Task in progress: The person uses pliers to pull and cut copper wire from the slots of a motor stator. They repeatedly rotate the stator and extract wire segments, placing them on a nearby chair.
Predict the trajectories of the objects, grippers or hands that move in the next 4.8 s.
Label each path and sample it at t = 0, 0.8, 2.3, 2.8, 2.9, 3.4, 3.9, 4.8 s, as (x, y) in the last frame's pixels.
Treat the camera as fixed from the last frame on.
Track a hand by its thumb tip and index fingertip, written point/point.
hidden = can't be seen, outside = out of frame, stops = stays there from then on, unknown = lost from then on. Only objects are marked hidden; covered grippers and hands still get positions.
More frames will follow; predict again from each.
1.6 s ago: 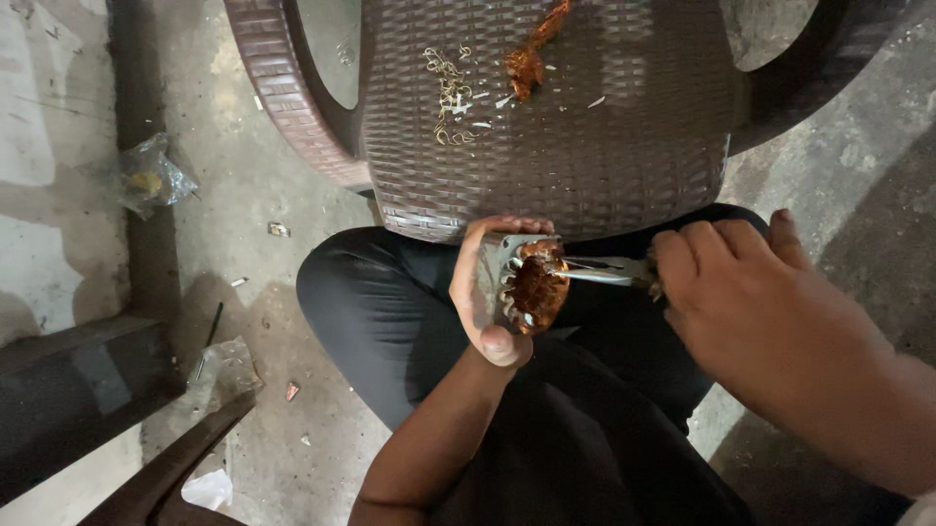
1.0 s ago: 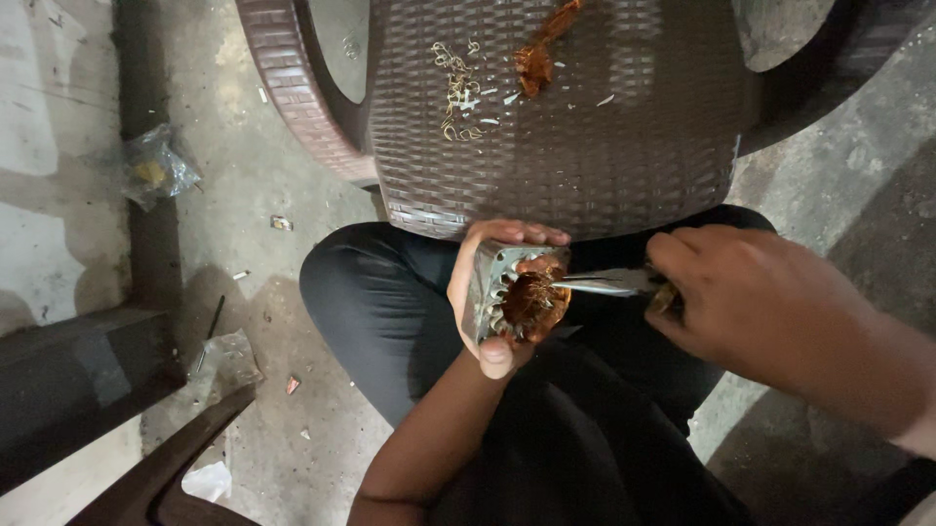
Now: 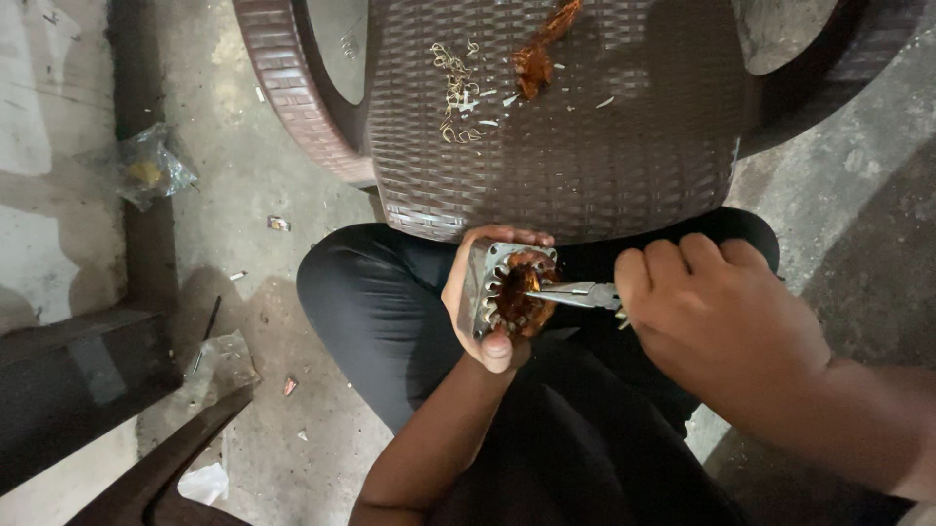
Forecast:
square metal motor stator with copper windings: (512, 289) (504, 285) (578, 327) (564, 292) (564, 288) (560, 288) (551, 283) (553, 291)
needle-nose pliers with black and yellow handles: (603, 295) (610, 272) (668, 269) hidden hidden hidden hidden hidden
left hand: (498, 346)/(511, 233) (457, 371)/(494, 223) (594, 384)/(591, 271) (613, 367)/(540, 237) (618, 367)/(540, 237) (638, 352)/(514, 246) (632, 338)/(497, 250) (634, 361)/(508, 251)
right hand: (654, 292)/(661, 291) (653, 304)/(654, 244) (637, 296)/(606, 281) (581, 352)/(556, 330) (577, 348)/(558, 331) (561, 339)/(553, 317) (553, 334)/(552, 307) (546, 333)/(553, 299)

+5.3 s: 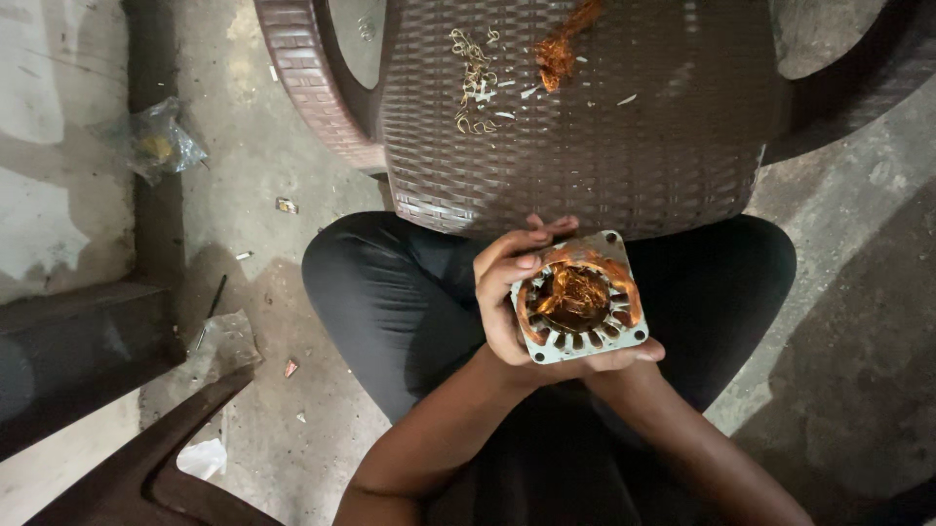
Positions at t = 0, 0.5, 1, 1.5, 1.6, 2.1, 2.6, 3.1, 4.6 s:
square metal motor stator with copper windings: (578, 297) (577, 285) (582, 294) (568, 335) (564, 338) (565, 356) (568, 381) (551, 320) (549, 286)
left hand: (657, 363)/(531, 260) (650, 338)/(526, 250) (655, 367)/(569, 263) (554, 365)/(562, 289) (545, 362)/(573, 280) (528, 364)/(604, 307) (527, 399)/(608, 333) (568, 437)/(518, 295) (627, 337)/(520, 277)
right hand: (552, 325)/(566, 288) (562, 297)/(581, 260) (579, 296)/(589, 261) (573, 310)/(583, 292) (575, 304)/(586, 293) (580, 295)/(597, 286) (582, 300)/(594, 281) (541, 312)/(553, 254) (571, 300)/(552, 254)

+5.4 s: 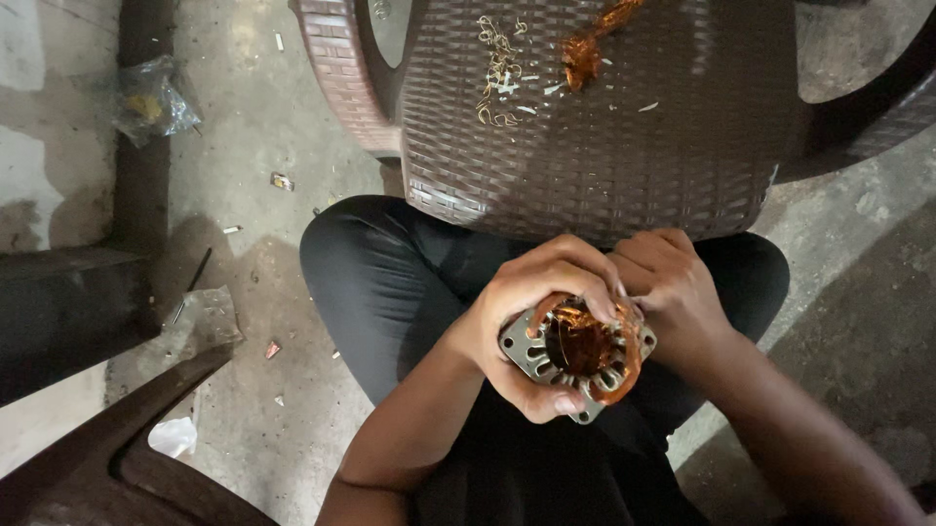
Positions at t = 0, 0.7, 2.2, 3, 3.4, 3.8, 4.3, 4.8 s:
square metal motor stator with copper windings: (579, 346) (572, 368) (559, 311) (585, 269) (554, 268) (569, 292) (584, 301) (589, 310)
needle-nose pliers with black and yellow handles: hidden hidden (657, 295) (657, 276) (643, 311) (666, 349) (657, 351) (649, 357)
left hand: (575, 406)/(608, 313) (553, 405)/(616, 351) (528, 343)/(560, 212) (609, 364)/(560, 205) (497, 312)/(543, 177) (550, 335)/(570, 218) (586, 361)/(624, 237) (573, 365)/(608, 250)
right hand: (593, 303)/(614, 293) (607, 316)/(622, 300) (616, 317)/(587, 305) (623, 289)/(597, 289) (621, 364)/(593, 321) (663, 385)/(637, 349) (663, 381)/(660, 368) (642, 412)/(626, 379)

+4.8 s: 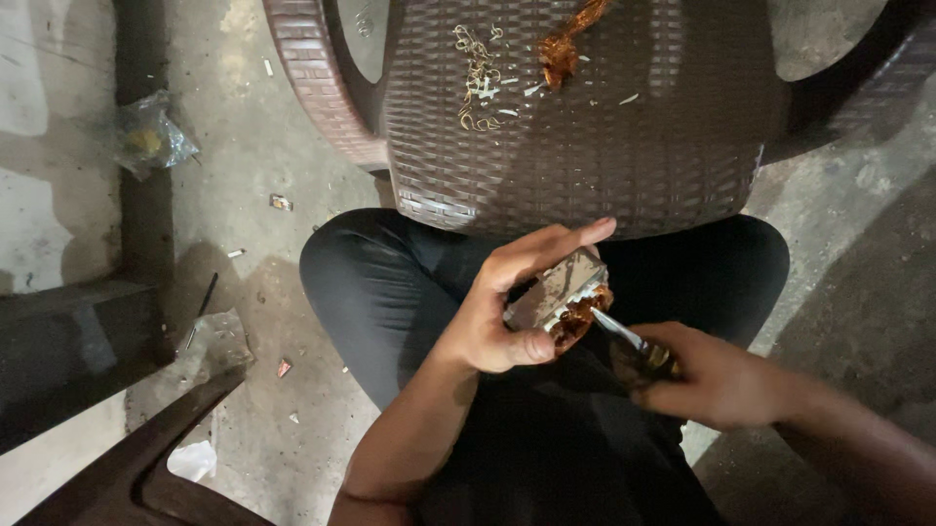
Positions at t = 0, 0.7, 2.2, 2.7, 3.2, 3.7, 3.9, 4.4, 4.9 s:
square metal motor stator with copper windings: (559, 301) (547, 302) (544, 305) (532, 325) (555, 347) (559, 342) (561, 343) (564, 310) (570, 294)
needle-nose pliers with black and yellow handles: (639, 346) (626, 332) (631, 340) (652, 338) (627, 403) (607, 393) (608, 389) (629, 345) (635, 327)
left hand: (547, 357)/(574, 241) (540, 339)/(536, 240) (471, 308)/(583, 251) (497, 395)/(557, 253) (546, 472)/(546, 308) (581, 454)/(541, 322) (571, 451)/(552, 327) (508, 358)/(567, 248) (526, 320)/(570, 227)
right hand: (635, 401)/(620, 370) (621, 379)/(642, 335) (651, 378)/(655, 358) (678, 380)/(656, 336) (655, 450)/(597, 442) (630, 427)/(600, 399) (635, 424)/(586, 434) (642, 397)/(637, 381) (638, 381)/(661, 340)

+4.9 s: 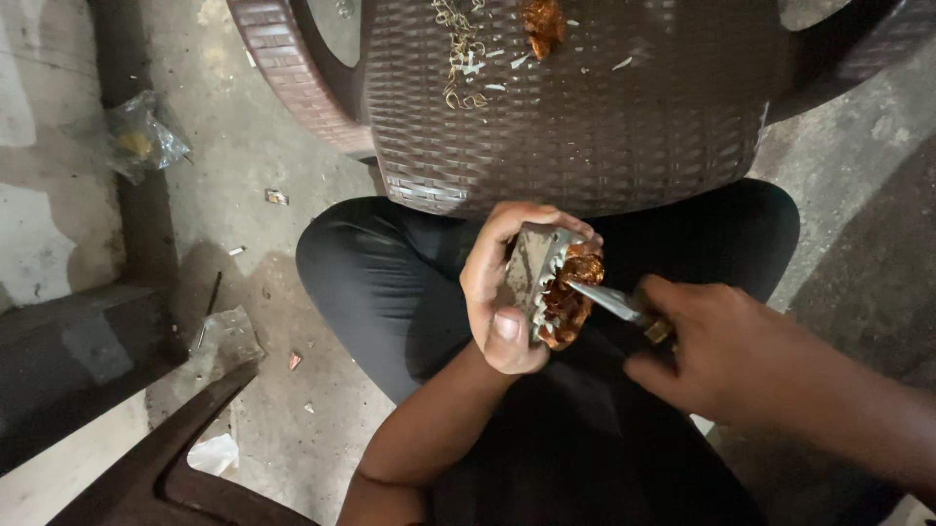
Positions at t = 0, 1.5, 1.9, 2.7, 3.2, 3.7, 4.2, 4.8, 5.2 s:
square metal motor stator with copper windings: (553, 285) (531, 314) (526, 320) (525, 332) (527, 276) (534, 238) (538, 248) (548, 238) (524, 234)
needle-nose pliers with black and yellow handles: (630, 310) (635, 376) (638, 386) (624, 391) (605, 329) (629, 280) (624, 290) (625, 287) (639, 286)
left hand: (506, 316)/(551, 213) (478, 378)/(526, 262) (452, 378)/(522, 278) (456, 387)/(531, 297) (456, 308)/(525, 215) (452, 258)/(528, 166) (457, 260)/(538, 173) (471, 240)/(559, 169) (432, 212)/(540, 161)
right hand: (635, 365)/(658, 321) (664, 411)/(613, 405) (677, 419)/(620, 427) (672, 421)/(590, 446) (646, 366)/(587, 372) (638, 323)/(627, 327) (634, 358)/(671, 312) (642, 344)/(666, 298) (686, 336)/(663, 274)

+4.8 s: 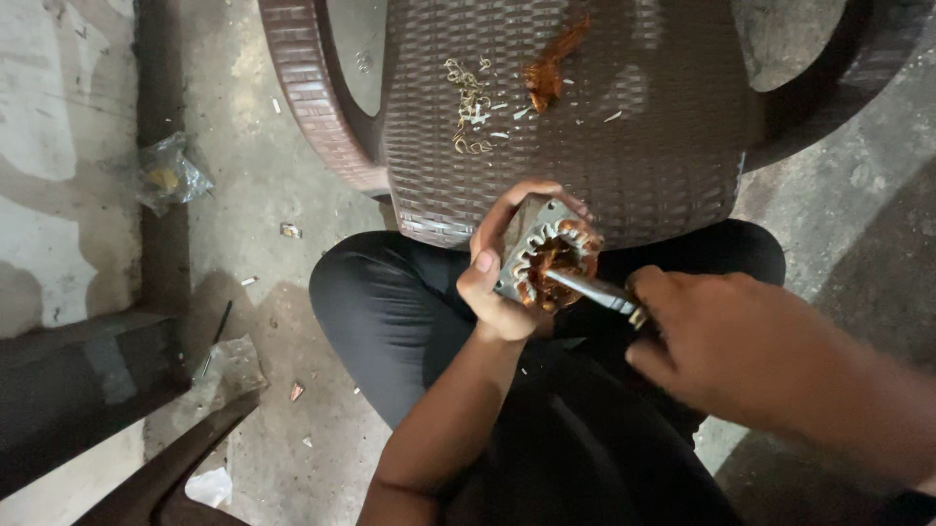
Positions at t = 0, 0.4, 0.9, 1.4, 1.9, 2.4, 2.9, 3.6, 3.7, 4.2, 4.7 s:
square metal motor stator with copper windings: (550, 253) (529, 249) (529, 271) (558, 305) (563, 311) (555, 311) (555, 330) (516, 288) (509, 275) (512, 241) (553, 268)
needle-nose pliers with black and yellow handles: (620, 302) (634, 305) (597, 292) hidden hidden hidden hidden (595, 322) (598, 315) (728, 280) (659, 236)
left hand: (483, 251)/(559, 195) (449, 228)/(543, 187) (466, 284)/(507, 187) (490, 287)/(572, 236) (496, 279)/(585, 237) (487, 281)/(577, 240) (496, 313)/(587, 264) (441, 279)/(517, 226) (421, 270)/(500, 216) (408, 242)/(500, 180) (453, 267)/(540, 200)
right hand: (636, 354)/(657, 313) (678, 350)/(656, 295) (588, 309)/(577, 245) (537, 308)/(527, 268) (552, 322)/(547, 294) (544, 332)/(532, 302) (533, 332)/(519, 300) (584, 345)/(571, 303) (598, 334)/(591, 300) (716, 304)/(733, 243) (723, 245)/(697, 164)

